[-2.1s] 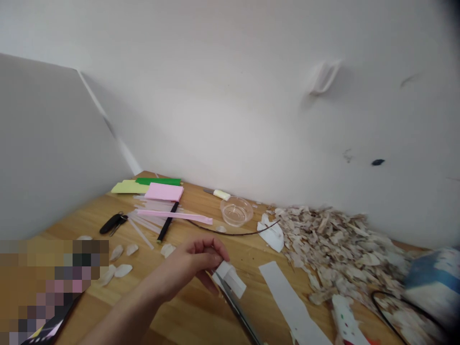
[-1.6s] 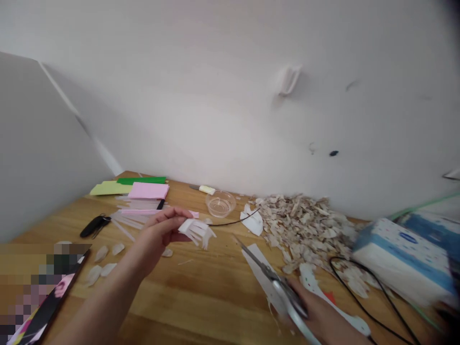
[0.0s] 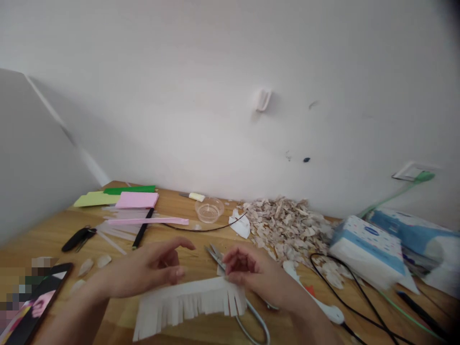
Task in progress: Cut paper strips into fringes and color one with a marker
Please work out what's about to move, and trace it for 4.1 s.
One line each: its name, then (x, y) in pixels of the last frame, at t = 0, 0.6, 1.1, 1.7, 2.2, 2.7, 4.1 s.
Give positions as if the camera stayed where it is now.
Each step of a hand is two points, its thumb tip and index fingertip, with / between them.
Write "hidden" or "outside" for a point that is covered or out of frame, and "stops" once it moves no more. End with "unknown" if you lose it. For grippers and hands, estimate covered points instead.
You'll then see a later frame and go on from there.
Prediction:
white fringed paper strip: (190, 304) (198, 289) (205, 296) (208, 291) (206, 289) (207, 287) (207, 303)
left hand: (188, 271)/(198, 253) (221, 261)/(210, 267) (222, 254)/(213, 267) (217, 249)/(207, 258) (214, 244)/(205, 257) (213, 242)/(202, 256) (213, 250)/(204, 261)
right hand: (225, 277)/(223, 263) (222, 253)/(221, 245) (224, 259)/(224, 251) (226, 250)/(225, 256) (224, 243)/(226, 254) (223, 242)/(223, 254) (230, 249)/(232, 245)

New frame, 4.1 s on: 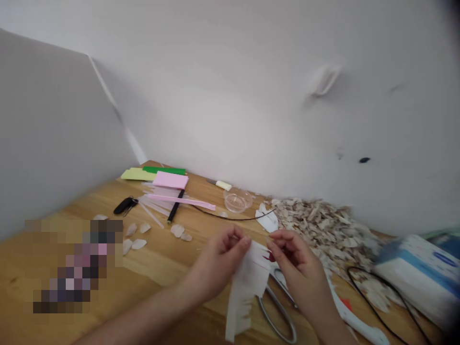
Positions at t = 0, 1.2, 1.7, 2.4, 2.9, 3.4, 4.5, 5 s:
white fringed paper strip: (246, 286) (224, 308) stops
silver scissors: (273, 297) (261, 258) (261, 258) (267, 258) stops
black marker with pink tip: (176, 206) (176, 206) (166, 209) (257, 270) (263, 263) (265, 277) (257, 266) (252, 268)
black marker cap: hidden hidden hidden (235, 280) (216, 259) (202, 244) stops
long pink paper strip: (180, 200) (180, 200) (178, 201) (183, 215) stops
left hand: (254, 238)/(244, 247) (187, 219)/(186, 213) (157, 210)/(153, 214) (237, 285)/(247, 284) (213, 254)/(215, 241) (206, 303)/(221, 280) (212, 306)/(221, 279) (213, 309)/(220, 280)
right hand: (269, 241)/(269, 237) (274, 277)/(268, 256) (267, 269)/(260, 256) (246, 260)/(241, 273) (254, 252)/(250, 255) (249, 268)/(252, 274) (240, 260)/(246, 268) (235, 261)/(244, 282)

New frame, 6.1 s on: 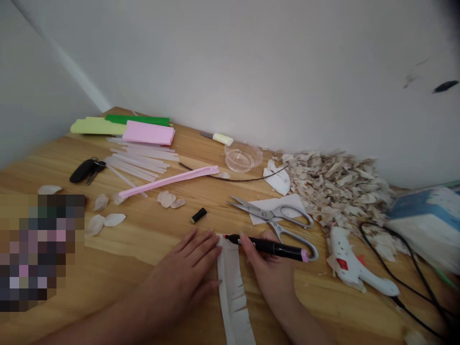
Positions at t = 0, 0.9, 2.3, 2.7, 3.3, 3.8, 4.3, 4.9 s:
black marker with pink tip: (267, 246) (274, 248) (281, 256) (272, 254) (274, 257) (287, 260) (284, 259) (277, 259)
right hand: (242, 238)/(256, 256) (248, 237)/(263, 256) (252, 239)/(267, 261) (245, 241)/(259, 263) (246, 244)/(243, 242) (258, 242)/(258, 243) (256, 241)/(256, 243) (249, 243)/(249, 243)

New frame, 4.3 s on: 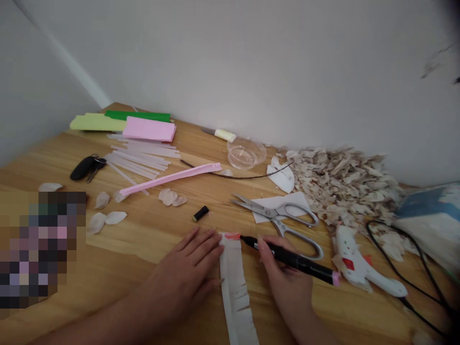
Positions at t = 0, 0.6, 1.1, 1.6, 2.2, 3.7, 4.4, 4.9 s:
black marker with pink tip: (290, 259) (282, 259) (288, 258) (285, 255) (281, 254) (276, 255) (279, 252) (283, 253)
right hand: (260, 241)/(260, 242) (253, 243)/(253, 242) (258, 241)/(257, 242) (257, 240)/(257, 238) (256, 244)/(255, 238) (252, 243)/(249, 241) (256, 241)/(254, 238) (259, 241)/(258, 241)

